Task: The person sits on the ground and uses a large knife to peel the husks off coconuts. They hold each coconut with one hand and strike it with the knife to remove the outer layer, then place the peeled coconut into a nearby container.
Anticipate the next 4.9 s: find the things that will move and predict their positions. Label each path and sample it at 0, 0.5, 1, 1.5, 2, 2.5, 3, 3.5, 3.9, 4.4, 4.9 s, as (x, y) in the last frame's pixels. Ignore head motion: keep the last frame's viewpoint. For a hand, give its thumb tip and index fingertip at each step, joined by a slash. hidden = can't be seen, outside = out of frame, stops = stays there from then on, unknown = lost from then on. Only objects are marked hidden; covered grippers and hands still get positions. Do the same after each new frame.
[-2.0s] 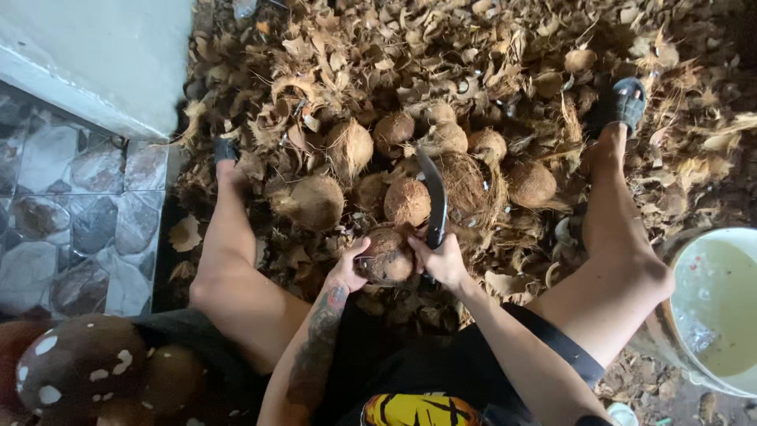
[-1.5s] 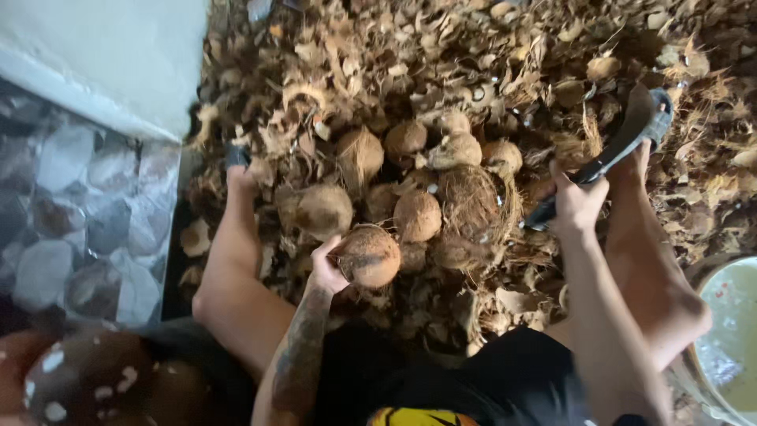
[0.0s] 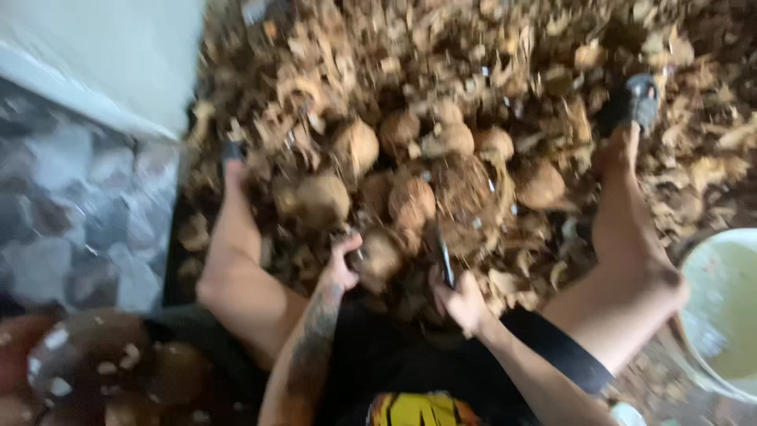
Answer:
brown coconut: (375, 257) (397, 270) (397, 250) (367, 237) (359, 248) (369, 248) (371, 249) (372, 249) (357, 244) (365, 255) (363, 250)
large curved knife: (442, 257) (462, 223) (519, 199) (543, 186) (509, 334) (507, 353) (508, 360) (465, 343) (436, 280) (432, 277) (405, 283)
left hand: (371, 249)/(369, 250) (382, 256)/(395, 255) (378, 249)/(393, 234) (339, 224)/(362, 220) (349, 243)/(346, 230) (347, 234)/(373, 233) (349, 235)/(369, 234) (352, 233)/(373, 232) (329, 234)/(358, 227) (340, 237)/(364, 234) (341, 234)/(361, 232)
right hand: (431, 294)/(436, 315) (427, 244)/(434, 277) (506, 177)/(516, 185) (502, 209)/(500, 224) (424, 321)/(424, 330) (425, 328)/(421, 323) (429, 331)/(427, 329) (425, 324)/(432, 330) (422, 337)/(433, 341) (436, 310)/(439, 312) (426, 330)/(429, 327)

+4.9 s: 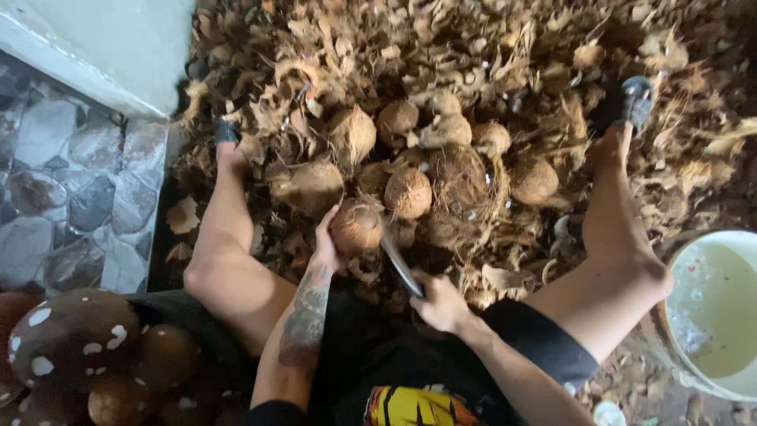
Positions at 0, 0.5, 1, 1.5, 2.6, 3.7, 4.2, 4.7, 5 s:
large curved knife: (399, 262) (478, 296) (514, 342) (392, 258) (469, 232) (424, 268) (399, 251) (517, 352) (432, 253)
left hand: (335, 210)/(356, 210) (329, 213)/(352, 209) (348, 232)/(355, 218) (346, 212)/(353, 209) (343, 216)/(357, 216) (341, 218)/(358, 215) (350, 210)/(367, 209) (353, 216)/(359, 223) (334, 220)/(348, 214)
right hand: (417, 309)/(420, 306) (430, 314)/(417, 320) (438, 317)/(434, 316) (412, 321)/(414, 323) (436, 294)/(445, 307) (429, 306)/(435, 313) (429, 323)/(446, 322) (428, 312)/(431, 295) (439, 298)/(437, 305)

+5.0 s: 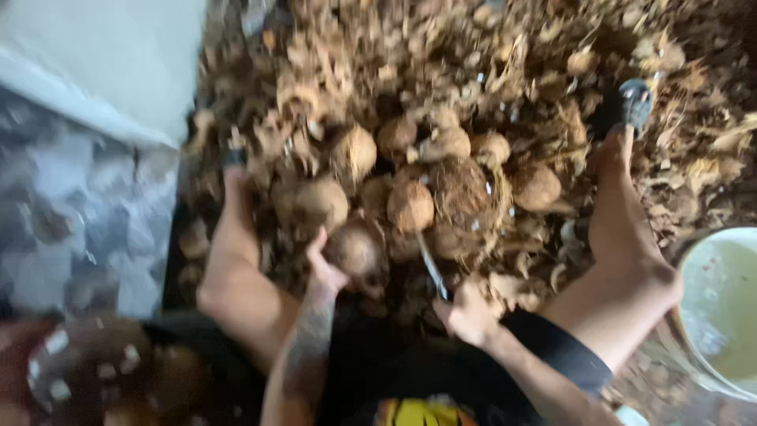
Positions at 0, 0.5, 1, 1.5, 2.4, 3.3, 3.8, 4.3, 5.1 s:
brown coconut: (354, 248) (364, 250) (359, 249) (357, 246) (349, 238) (355, 236) (458, 150) outside outside
large curved knife: (432, 267) (431, 284) (403, 277) (421, 283) (409, 300) (446, 243) (715, 306) outside (707, 367)
left hand: (334, 237)/(348, 231) (340, 237)/(353, 233) (345, 229)/(355, 228) (339, 230)/(358, 234) (322, 227)/(350, 210) (325, 225)/(368, 220) (429, 125)/(462, 136) outside outside
right hand: (440, 313)/(438, 320) (429, 324)/(436, 342) (419, 324)/(424, 324) (429, 311)/(450, 337) (410, 352)/(420, 359) (431, 312)/(437, 319) (629, 382)/(620, 381) (752, 422)/outside (647, 389)/(648, 399)

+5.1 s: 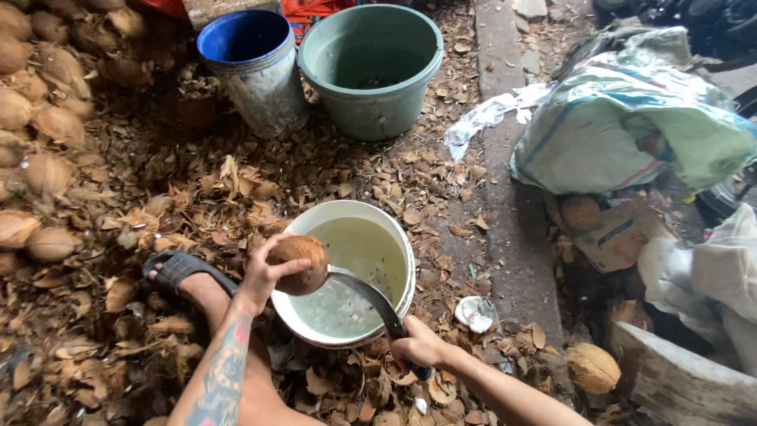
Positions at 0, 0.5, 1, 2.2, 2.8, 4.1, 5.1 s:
brown coconut: (298, 264) (294, 285) (303, 297) (297, 262) (292, 260) (306, 245) (308, 245)
large curved knife: (376, 302) (370, 307) (382, 316) (382, 289) (382, 284) stops
left hand: (306, 270)/(301, 244) (302, 290)/(290, 264) (320, 303)/(302, 273) (321, 275)/(296, 235) (320, 270)/(294, 226) (332, 258)/(308, 214) (335, 259)/(314, 214)
right hand: (394, 358)/(400, 363) (398, 353)/(402, 357) (403, 357)/(410, 361) (405, 343)/(411, 344) (401, 336)/(409, 337) stops

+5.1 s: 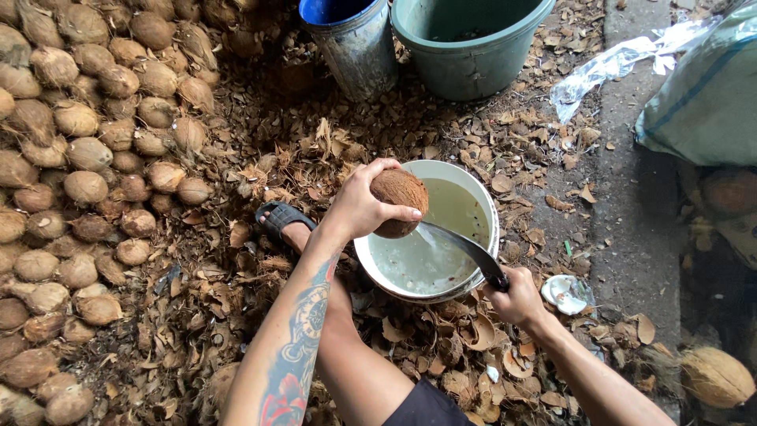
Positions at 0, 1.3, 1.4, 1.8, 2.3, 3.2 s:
brown coconut: (397, 202) (409, 194) (409, 197) (253, 215) outside outside
large curved knife: (470, 248) (475, 240) (484, 247) (477, 221) outside outside
left hand: (423, 217)/(405, 172) (432, 219)/(410, 170) (432, 215)/(406, 171) (215, 226)/(250, 214) outside outside
right hand: (485, 300)/(494, 302) (486, 300)/(495, 310) (492, 299)/(498, 304) (491, 275)/(494, 264) outside outside

